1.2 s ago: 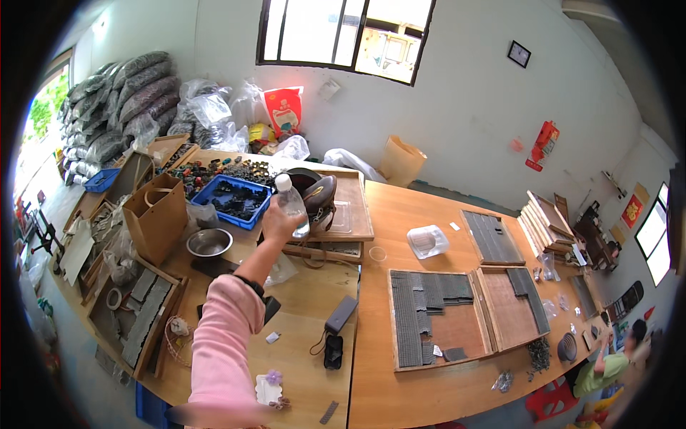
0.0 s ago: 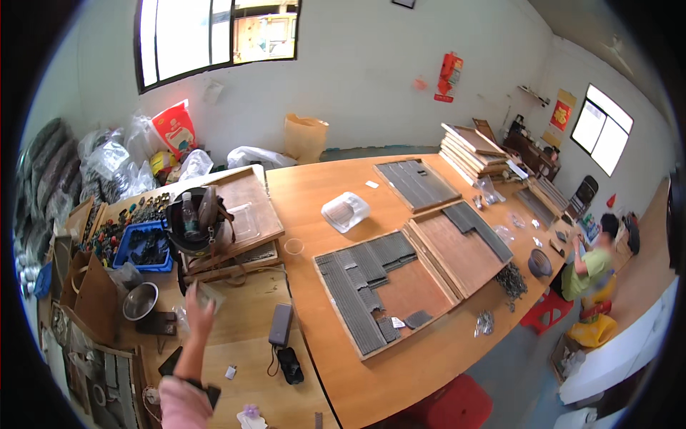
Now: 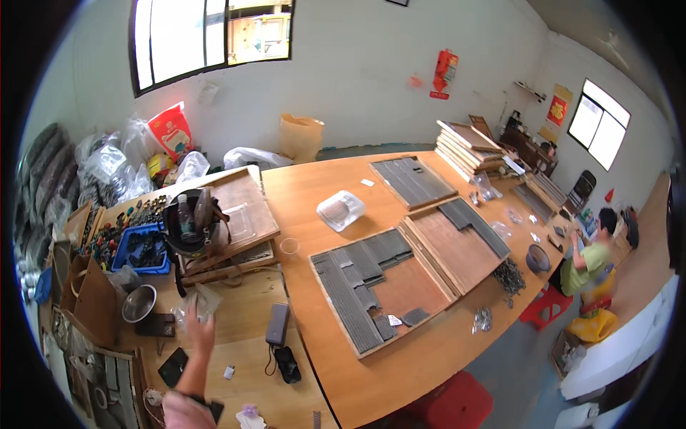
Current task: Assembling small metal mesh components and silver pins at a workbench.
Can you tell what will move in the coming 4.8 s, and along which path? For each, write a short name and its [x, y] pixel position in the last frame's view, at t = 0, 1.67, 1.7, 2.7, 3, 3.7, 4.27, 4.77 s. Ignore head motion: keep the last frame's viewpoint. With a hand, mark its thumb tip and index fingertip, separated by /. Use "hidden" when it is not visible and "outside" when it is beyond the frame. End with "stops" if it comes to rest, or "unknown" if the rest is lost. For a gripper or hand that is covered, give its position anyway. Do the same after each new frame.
left hand: [209, 318]/[194, 298] [376, 394]/[375, 382] [376, 395]/[375, 384] [387, 401]/[386, 387] [391, 401]/[389, 387] [395, 397]/[392, 384] [386, 386]/[381, 378] [377, 392]/[365, 384]
right hand: outside [510, 317]/[506, 324] [510, 317]/[507, 324] [511, 324]/[508, 331] [514, 314]/[513, 322] [501, 306]/[503, 310] [508, 311]/[507, 313] [504, 319]/[501, 317]

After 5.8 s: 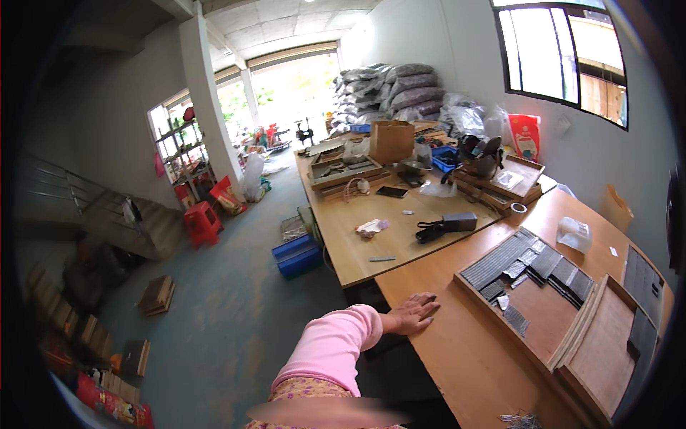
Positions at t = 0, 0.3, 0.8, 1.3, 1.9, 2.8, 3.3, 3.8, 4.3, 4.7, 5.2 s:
stack of metal mesh strips: [543, 265] [543, 265] [543, 265] [543, 265] [543, 265] [543, 265] [543, 265] [543, 265] [543, 271] [542, 273] [536, 287]
left hand: [430, 320]/[437, 304] [430, 321]/[437, 305] [430, 320]/[436, 304] [438, 329]/[447, 313] [435, 334]/[444, 318] [447, 319]/[451, 306] [532, 282]/[546, 270] [534, 278]/[549, 270] [529, 283]/[545, 265] [529, 283]/[544, 268] [524, 298]/[537, 280]

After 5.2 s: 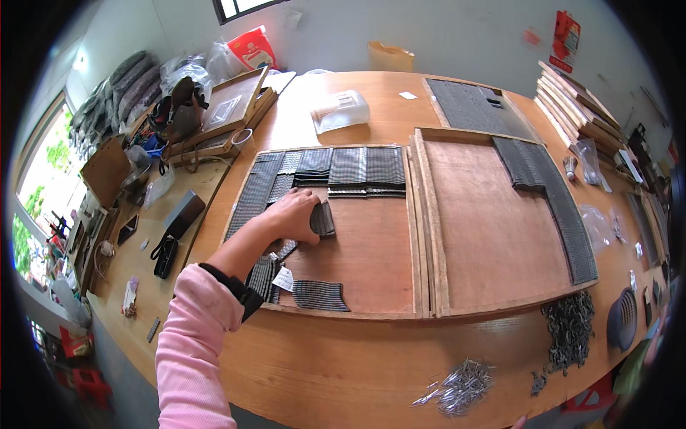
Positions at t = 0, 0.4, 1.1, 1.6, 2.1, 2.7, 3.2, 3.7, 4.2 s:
stack of metal mesh strips: [318, 219] [387, 276] [385, 289] stops
short shiny metal link strip: [286, 250] [286, 250] [302, 239] [294, 217] [290, 222] stops
dark metal mesh strip: hidden hidden hidden hidden [317, 258] [315, 245] [271, 326] [368, 425] outside
left hand: [315, 240]/[317, 204] [375, 294]/[388, 254] [314, 247]/[313, 239] [300, 242]/[297, 239] [320, 260]/[312, 253] [319, 258]/[319, 246] [274, 322]/[273, 318] [380, 425]/[381, 419] outside
right hand: [522, 419]/[524, 409] [522, 417]/[523, 407] [524, 416]/[527, 404] [523, 415]/[527, 404] [524, 414]/[526, 403] [521, 418]/[519, 405] [537, 416]/[535, 416] [501, 398]/[506, 388] outside/[420, 428]

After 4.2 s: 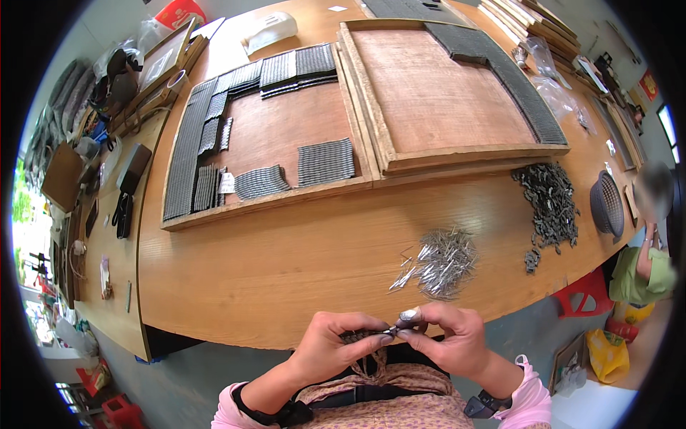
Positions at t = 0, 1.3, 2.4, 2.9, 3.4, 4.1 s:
dark metal mesh strip: [368, 335] [346, 320] [343, 317] [347, 227] [353, 194] [351, 193]
left hand: [383, 337]/[387, 327] [351, 322]/[353, 314] [350, 331]/[355, 317] [330, 238]/[332, 224] [321, 201]/[321, 187] [330, 150]/[333, 141]
right hand: [403, 336]/[405, 318] [387, 335]/[382, 323] [368, 335]/[358, 324] [382, 230]/[379, 223] [394, 197]/[397, 188] [534, 208]/[540, 190]

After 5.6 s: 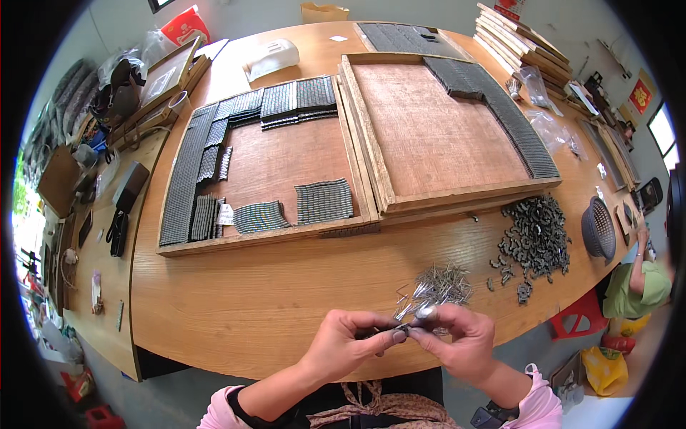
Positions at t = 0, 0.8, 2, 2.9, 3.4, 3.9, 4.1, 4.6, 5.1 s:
dark metal mesh strip: [377, 330] [317, 339] [330, 342] [330, 341] [325, 344] [353, 231] stops
dark metal mesh strip: hidden hidden hidden hidden hidden hidden hidden [318, 181] [298, 167]
left hand: [399, 334]/[402, 326] [331, 339]/[331, 330] [335, 344]/[337, 336] [335, 347]/[336, 337] [335, 345]/[339, 333] [329, 242]/[328, 238] [324, 238]/[324, 225] [327, 186]/[329, 180] [310, 178]/[312, 169]
right hand: [415, 333]/[418, 317] [401, 315]/[396, 306] [348, 336]/[348, 328] [348, 341]/[348, 331] [359, 346]/[350, 339] [386, 238]/[384, 229] [401, 243]/[400, 233] [479, 227]/[479, 218] [470, 241]/[468, 231]

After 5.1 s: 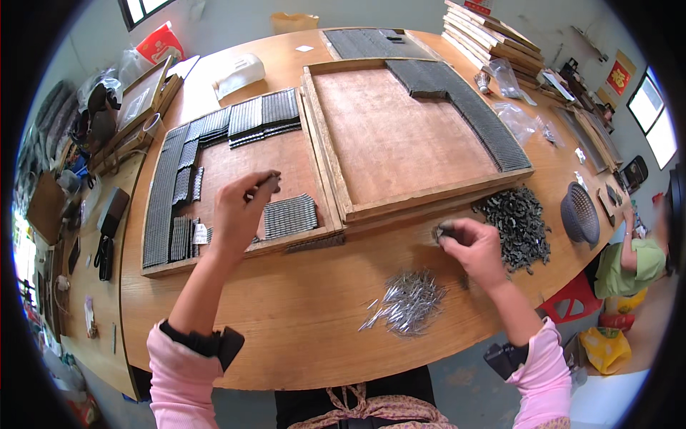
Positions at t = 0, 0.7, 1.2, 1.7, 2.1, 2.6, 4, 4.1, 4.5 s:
dark metal mesh strip: [264, 183] [331, 360] [306, 359] [314, 360] [317, 357] [307, 361] [314, 240] stops
dark metal mesh strip: hidden hidden hidden hidden hidden hidden [270, 184] [259, 183] [336, 350]
small curved metal end link: [442, 233] [360, 356] hidden hidden hidden hidden hidden hidden hidden
small curved metal end link: hidden hidden hidden hidden hidden hidden [469, 267] [470, 268] [395, 339]
left hand: [276, 193]/[277, 184] [351, 362]/[358, 357] [319, 358]/[320, 350] [324, 358]/[322, 352] [322, 362]/[322, 353] [319, 361]/[321, 349] [282, 186]/[282, 180] [270, 187]/[273, 179] [345, 350]/[352, 341]
right hand: [440, 240]/[437, 231] [368, 362]/[366, 352] [366, 330]/[367, 305] [355, 381]/[348, 372] [335, 355]/[334, 349] [344, 361]/[329, 354] [472, 266]/[468, 255] [472, 271]/[469, 254] [403, 335]/[400, 328]

